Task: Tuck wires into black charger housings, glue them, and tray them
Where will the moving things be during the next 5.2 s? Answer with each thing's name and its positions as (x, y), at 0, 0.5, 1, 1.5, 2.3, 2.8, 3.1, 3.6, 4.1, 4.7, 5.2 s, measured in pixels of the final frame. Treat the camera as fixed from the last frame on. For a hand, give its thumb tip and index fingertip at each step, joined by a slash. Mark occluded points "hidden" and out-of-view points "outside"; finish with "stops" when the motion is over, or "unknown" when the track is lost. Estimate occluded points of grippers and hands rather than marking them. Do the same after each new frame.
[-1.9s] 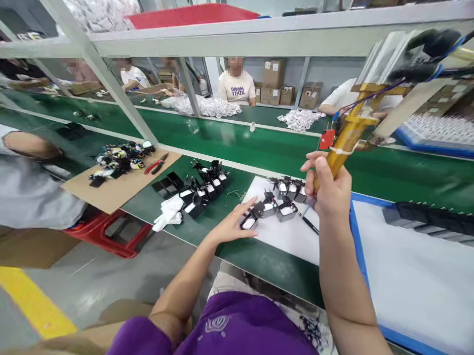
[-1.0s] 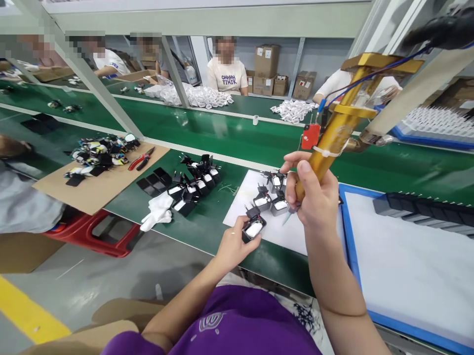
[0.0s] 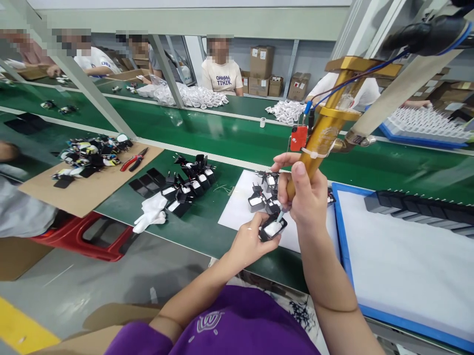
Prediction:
gold glue dispenser: (318, 148) (317, 149) (331, 142) (384, 159) stops
black tweezers: (296, 217) (296, 217) (296, 217) (296, 217) (299, 228) (295, 235) (293, 233) (300, 234) (311, 239) (300, 240) (296, 234)
black charger housing: (273, 228) (282, 227) (266, 228) (267, 231) (272, 234) (273, 233) (272, 233) (281, 231) (300, 221) stops
black charger housing: (273, 204) (273, 204) (273, 204) (273, 204) (273, 204) (273, 204) (273, 204) (273, 204) (273, 204) (273, 229) (274, 230)
left hand: (276, 237)/(271, 222) (286, 234)/(278, 218) (268, 235)/(264, 222) (268, 240)/(266, 221) (276, 245)/(270, 225) (275, 238)/(273, 219) (276, 237)/(275, 223) (283, 237)/(280, 219) (276, 213)/(270, 199) (275, 240)/(268, 231) (268, 230)/(267, 215)
right hand: (296, 162)/(279, 161) (296, 163)/(281, 173) (318, 150)/(312, 144) (334, 195)/(364, 179) (289, 231)/(294, 228) (280, 232)/(287, 237) (277, 232)/(284, 236) (286, 231)/(293, 235) (302, 232)/(305, 235) (288, 236)/(291, 237) (281, 229)/(286, 234)

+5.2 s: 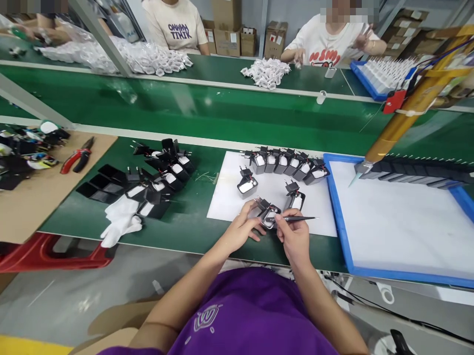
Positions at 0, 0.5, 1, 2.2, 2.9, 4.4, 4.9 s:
black tweezers: (295, 219) (294, 220) (294, 220) (295, 220) (306, 224) hidden hidden
black charger housing: (270, 217) (272, 216) (272, 216) (271, 214) (270, 215) (262, 233) (254, 223)
left hand: (263, 218)/(260, 201) (272, 218)/(271, 203) (274, 217)/(273, 207) (274, 221)/(271, 207) (279, 233)/(271, 207) (270, 263)/(262, 215) (264, 240)/(256, 211)
right hand: (277, 215)/(282, 218) (277, 217)/(281, 219) (275, 218)/(282, 221) (277, 217)/(284, 219) (289, 218)/(295, 221) unknown

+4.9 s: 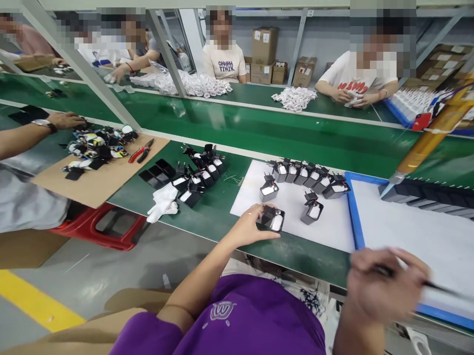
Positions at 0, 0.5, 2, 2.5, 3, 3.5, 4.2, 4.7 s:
black tweezers: hidden (322, 239) (298, 228) (298, 228) (300, 225) (299, 226) (322, 222) (318, 221)
black charger housing: (273, 221) (271, 219) (273, 220) (271, 219) (272, 220) (271, 219) (276, 213) (280, 211)
left hand: (280, 237)/(276, 211) (277, 229)/(272, 207) (274, 228)/(280, 213) (274, 227)/(280, 214) (275, 227)/(279, 214) (274, 228)/(280, 215) (285, 223)/(288, 205) (281, 218)/(290, 208)

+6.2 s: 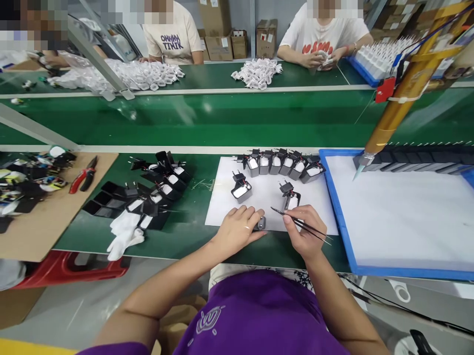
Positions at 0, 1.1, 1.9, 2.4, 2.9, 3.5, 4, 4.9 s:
black tweezers: (301, 224) (277, 220) (276, 218) (279, 215) (282, 230) (276, 237) (275, 241) (300, 225)
black charger housing: (258, 223) (252, 224) (211, 193) stops
black charger housing: (241, 191) (241, 191) (241, 191) (242, 193) (245, 226) (247, 225) (247, 226) (246, 213)
left hand: (268, 232)/(263, 214) (254, 222)/(260, 214) (217, 198)/(210, 185) (242, 201)/(236, 191) (252, 235)/(250, 212) (253, 236)/(255, 216) (253, 235)/(256, 217) (251, 222)/(248, 203)
right hand: (286, 216)/(284, 216) (264, 224)/(263, 216) (268, 218)/(262, 215) (270, 217)/(262, 208) (265, 232)/(261, 228) (259, 237)/(252, 238) (259, 235)/(251, 235) (282, 221)/(281, 220)

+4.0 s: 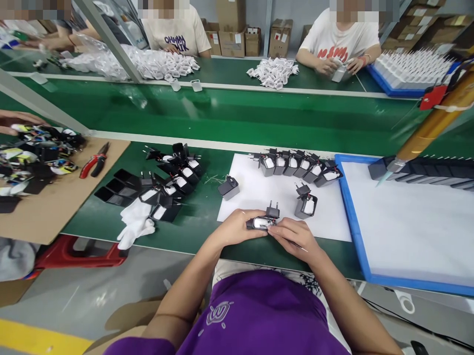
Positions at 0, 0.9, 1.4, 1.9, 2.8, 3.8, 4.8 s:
black tweezers: (290, 242) (318, 227) (316, 227) (317, 229) (315, 232) (278, 222) (308, 227)
black charger housing: (260, 224) (260, 210) (262, 202) (266, 206) (262, 210) (265, 210) (239, 196)
left hand: (266, 234)/(268, 216) (265, 221)/(262, 202) (270, 206)/(269, 193) (266, 212)/(274, 195) (271, 215)/(271, 205) (267, 216)/(268, 203) (246, 203)/(236, 182)
right hand: (273, 234)/(266, 234) (300, 222)/(298, 221) (299, 221)/(297, 218) (299, 221)/(297, 219) (298, 222)/(297, 222) (277, 221)/(269, 208) (298, 220)/(293, 205)

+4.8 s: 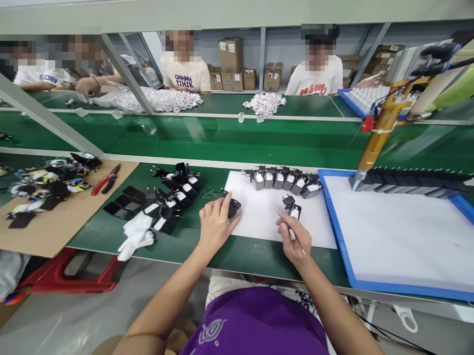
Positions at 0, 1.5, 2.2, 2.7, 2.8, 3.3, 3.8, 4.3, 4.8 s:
black tweezers: (292, 233) (289, 236) (287, 244) (287, 239) (287, 240) (288, 233) (312, 221) stops
black charger housing: (293, 212) (261, 230) (260, 230) (259, 230) (260, 230) (261, 230) (268, 224) stops
left hand: (240, 215)/(230, 195) (267, 245)/(268, 225) (266, 246)/(268, 227) (267, 246)/(269, 227) (267, 246)/(269, 227) (267, 245)/(269, 228) (276, 237)/(277, 215) (268, 232)/(273, 219) (273, 232)/(280, 214)
right hand: (284, 227)/(279, 213) (275, 238)/(271, 236) (273, 242)/(267, 240) (273, 239)/(266, 237) (273, 239)/(266, 238) (279, 234)/(276, 232) (301, 219)/(301, 220) (295, 219)/(295, 218) (298, 217)/(297, 216)

